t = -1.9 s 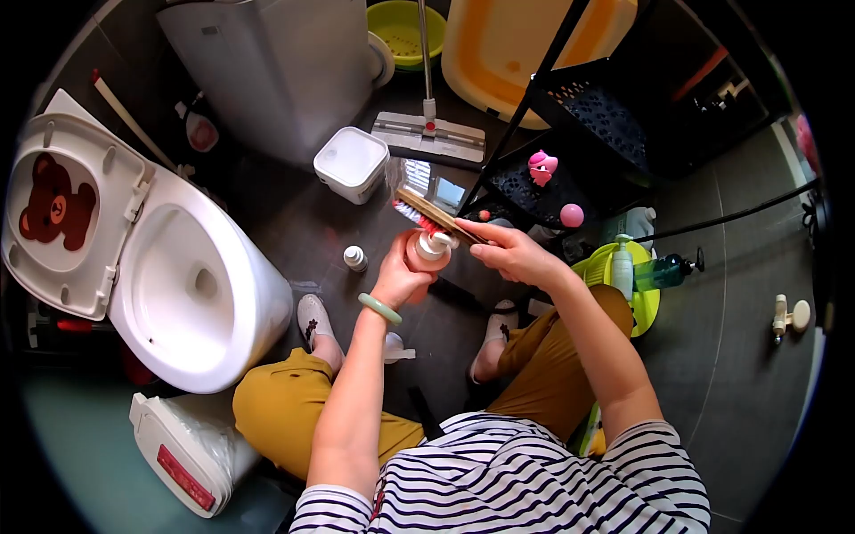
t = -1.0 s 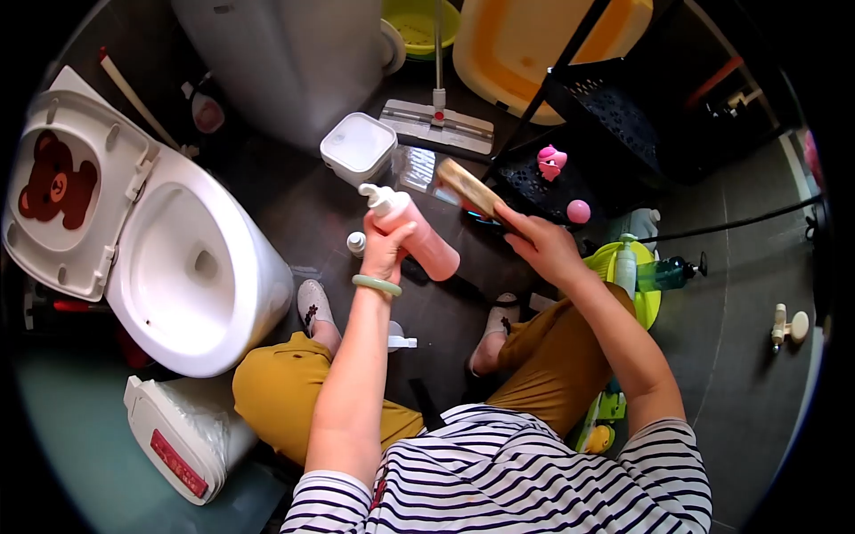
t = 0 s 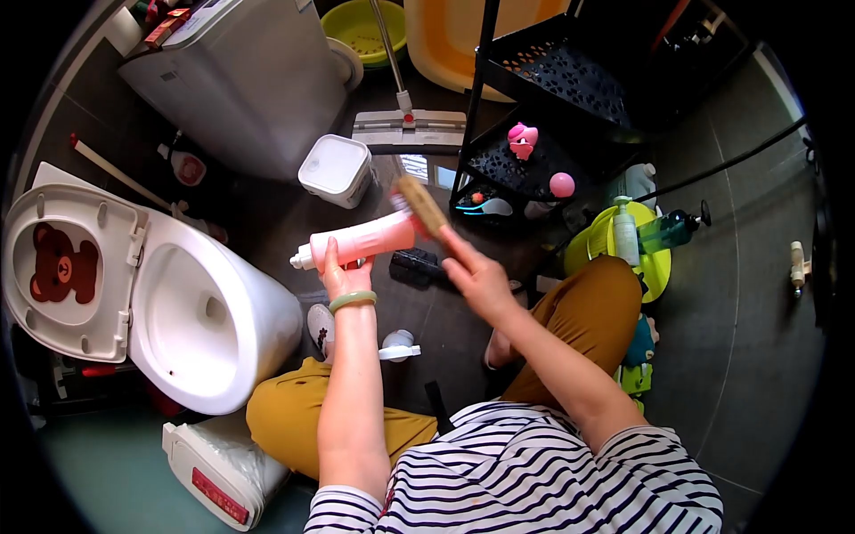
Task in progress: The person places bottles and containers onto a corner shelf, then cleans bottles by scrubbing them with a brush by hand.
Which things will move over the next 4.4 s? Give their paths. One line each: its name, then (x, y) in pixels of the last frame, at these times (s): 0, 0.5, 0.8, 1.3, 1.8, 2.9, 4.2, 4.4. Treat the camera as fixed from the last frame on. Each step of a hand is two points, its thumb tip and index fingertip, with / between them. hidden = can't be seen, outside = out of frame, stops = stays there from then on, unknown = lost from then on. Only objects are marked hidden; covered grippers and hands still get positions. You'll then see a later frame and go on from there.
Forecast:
pink pump bottle: (361, 240) (349, 248) (350, 250) (375, 242) (397, 253) (379, 261) (414, 201) (412, 211)
wooden scrub brush: (426, 211) (397, 243) (441, 254) (443, 314) stops
black handheld shower head: (419, 268) (419, 268) (419, 268) (419, 268) (419, 268) (427, 250) (450, 166) (453, 172)
left hand: (323, 218)/(312, 219) (308, 219)/(317, 224) (311, 222)/(305, 227) (368, 202)/(334, 197) (395, 220)/(358, 208) (385, 251)/(346, 238) (418, 192)/(380, 179) (409, 190)/(373, 180)
right hand: (436, 243)/(438, 206) (415, 272)/(408, 238) (440, 272)/(440, 242) (521, 223)/(516, 206) unknown

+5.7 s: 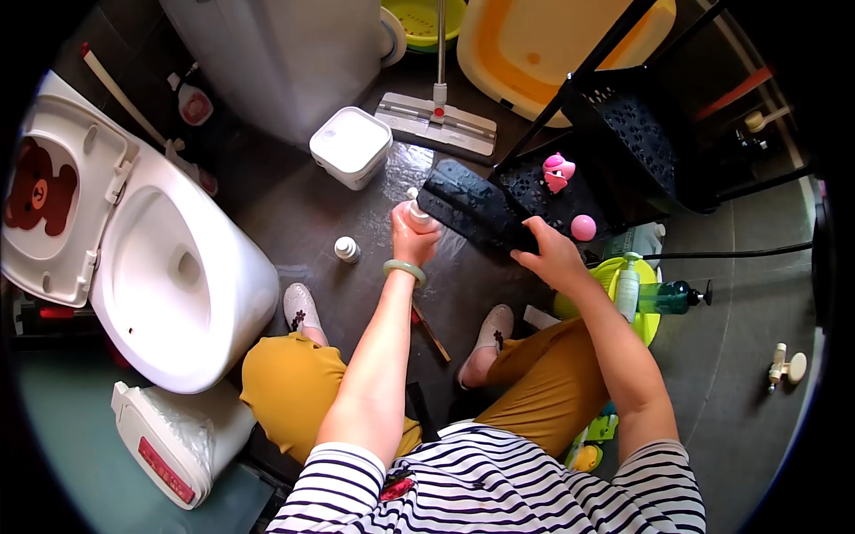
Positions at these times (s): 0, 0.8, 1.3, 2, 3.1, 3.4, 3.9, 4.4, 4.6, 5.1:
pink pump bottle: (419, 218) (422, 209) (404, 225) (404, 235) (399, 258) stops
black handheld shower head: (474, 208) (470, 199) (457, 213) (455, 235) (437, 252) (432, 267) (444, 265) (451, 246) (453, 250) (480, 239)
left hand: (428, 210)/(396, 181) (414, 207)/(387, 189) (415, 215)/(381, 192) (406, 225)/(377, 206) (429, 250)/(424, 243) (416, 233)/(423, 232) (423, 225)/(428, 226) (423, 223)/(429, 230) (423, 226)/(432, 231) (457, 251)/(441, 246)
right hand: (507, 232)/(514, 206) (490, 232)/(494, 202) (494, 238)/(500, 211) (468, 261)/(477, 241) (472, 270)/(477, 247) (527, 282)/(534, 250) unknown

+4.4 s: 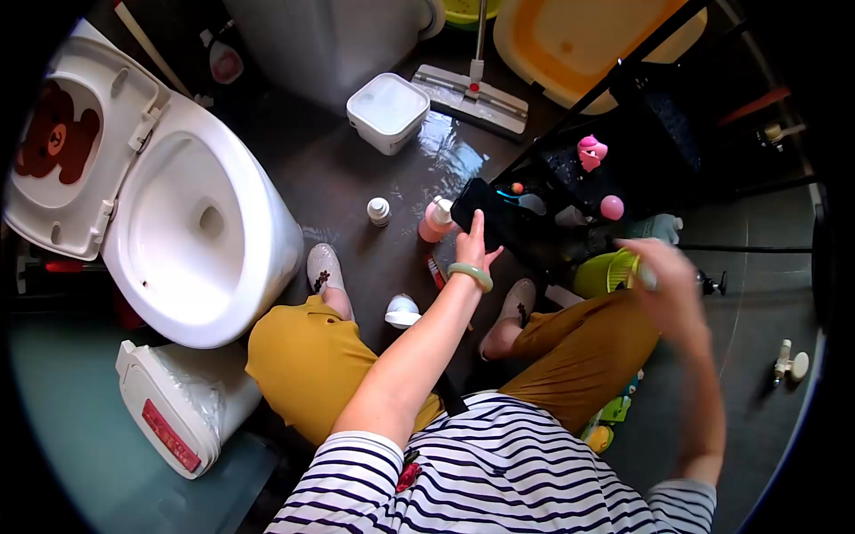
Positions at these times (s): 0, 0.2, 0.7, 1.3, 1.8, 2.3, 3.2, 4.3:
black handheld shower head: (486, 214) (490, 217) (510, 212) (481, 212) stops
small white bottle with green label: (379, 211) (379, 211) (379, 211) (379, 211) (379, 211) (379, 211) (393, 171) (468, 171)
left hand: (463, 188)/(465, 197) (464, 191)/(470, 197) (494, 218)/(475, 214) (417, 222)/(407, 220) (398, 216)/(384, 215) (382, 210)/(346, 205) (367, 136)/(350, 143) (442, 172)/(424, 142)
right hand: (623, 254)/(621, 223) (511, 240)/(514, 197) (518, 231)/(526, 209) (488, 224)/(495, 213) (474, 217)/(476, 199) (494, 240)/(494, 226) (480, 196)/(476, 156) (465, 178)/(440, 170)

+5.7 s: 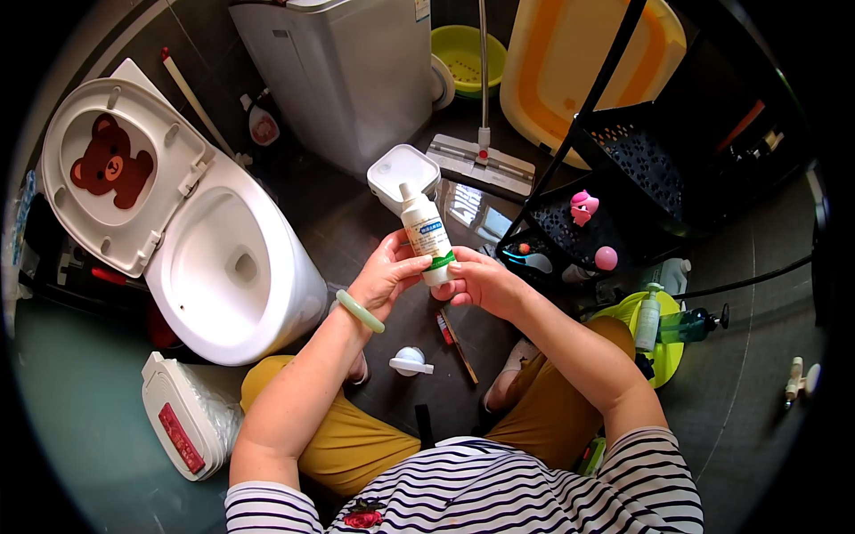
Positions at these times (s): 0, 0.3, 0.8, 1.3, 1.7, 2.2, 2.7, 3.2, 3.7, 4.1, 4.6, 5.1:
wooden scrub brush: (456, 344) (456, 344) (456, 344) (456, 344) (456, 344) (456, 344) (456, 344) (456, 344) (451, 332) (429, 313) (403, 277) (379, 291)
small white bottle with green label: (427, 235) (427, 236) (426, 235) (427, 236) (428, 244) (451, 266) (453, 266) (397, 233) (363, 222) (362, 248) (369, 284) (367, 271)
right hand: (441, 244)/(424, 236) (440, 244)/(425, 236) (439, 246)/(424, 236) (437, 250)/(422, 236) (446, 231)/(434, 216) (467, 212)/(459, 199) (464, 215)/(462, 208) (457, 273)/(458, 270) (451, 339)/(458, 330) (433, 312)/(433, 306) (413, 293)/(413, 257) (413, 306)/(391, 281)

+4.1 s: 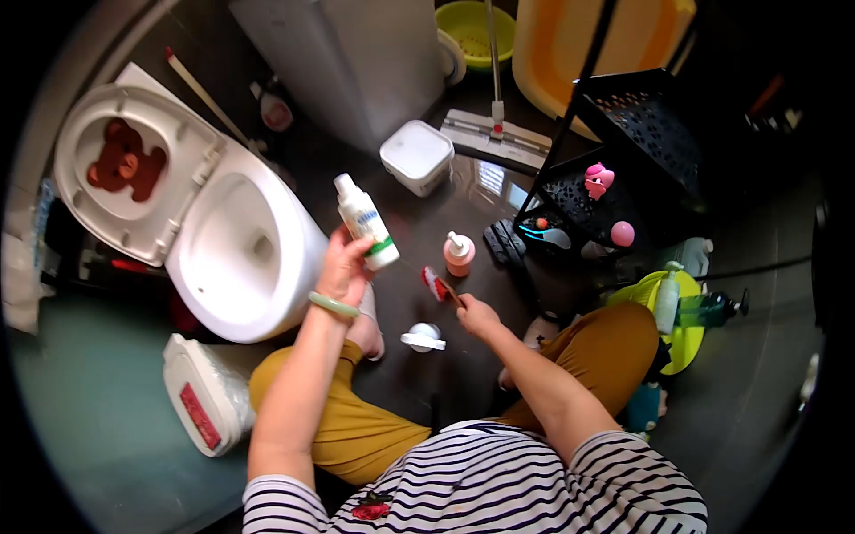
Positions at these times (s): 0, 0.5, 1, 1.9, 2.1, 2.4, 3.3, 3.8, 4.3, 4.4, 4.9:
wooden scrub brush: (444, 288) (374, 307) (332, 291) (334, 302) (318, 248) (322, 245) (356, 234) (318, 240) (324, 238) (277, 246) (280, 246)
small white bottle with green label: (366, 223) (378, 255) (381, 245) (379, 247) (383, 250) (375, 248) (372, 247) (378, 256) (364, 249) (371, 254) (370, 256)
left hand: (357, 218)/(351, 195) (345, 239)/(364, 226) (343, 233)/(363, 226) (345, 240)/(364, 232) (344, 237)/(368, 228) (338, 236)/(362, 226) (334, 236)/(350, 223) (352, 236)/(356, 225) (338, 234)/(348, 229) (343, 234)/(354, 231) (336, 236)/(359, 234)
right hand: (448, 287)/(449, 281) (418, 268)/(417, 231) (421, 281)/(398, 256) (422, 294)/(393, 274) (409, 239)/(392, 212) (407, 244)/(398, 210) (425, 232)/(418, 207) (428, 223)/(403, 198) (431, 225)/(406, 201) (392, 222)/(368, 198) (393, 217)/(370, 196)

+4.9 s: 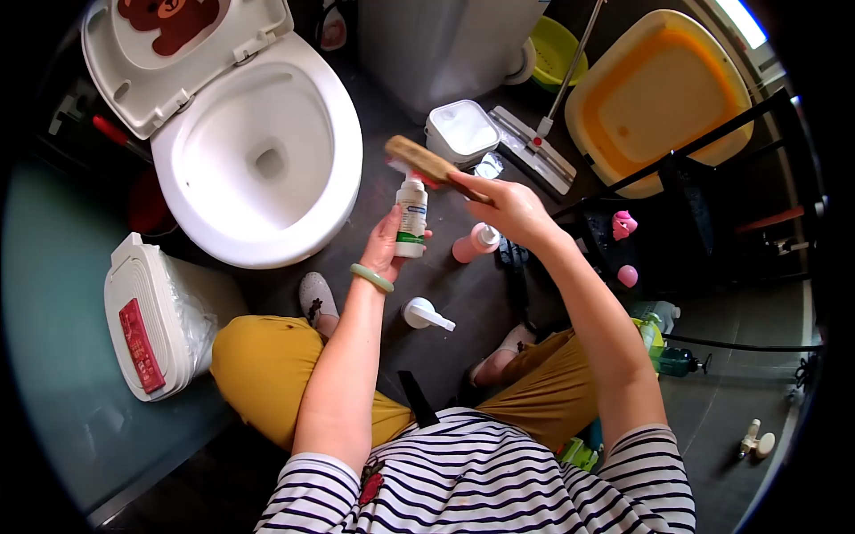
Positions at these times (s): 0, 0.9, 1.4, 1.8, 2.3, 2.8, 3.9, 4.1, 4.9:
wooden scrub brush: (432, 167) (463, 183) (455, 182) (471, 229) (473, 222) (464, 221) (450, 292) (453, 315) (453, 315)
small white bottle with green label: (410, 218) (408, 211) (412, 216) (400, 218) (402, 222) (401, 223) (409, 223) (414, 226) (407, 243)
left hand: (385, 183)/(403, 190) (410, 198)/(391, 186) (406, 213)/(386, 189) (397, 215)/(378, 192) (403, 213)/(386, 193) (372, 188)/(403, 191) (382, 189)/(403, 187) (402, 190)/(407, 188) (415, 204)/(401, 199)
right hand: (465, 187)/(448, 157) (493, 206)/(476, 173) (484, 202)/(468, 170) (492, 237)/(480, 207) (493, 236)/(483, 205) (474, 226)/(471, 200) (464, 284)/(471, 267) (497, 273)/(499, 265) unknown

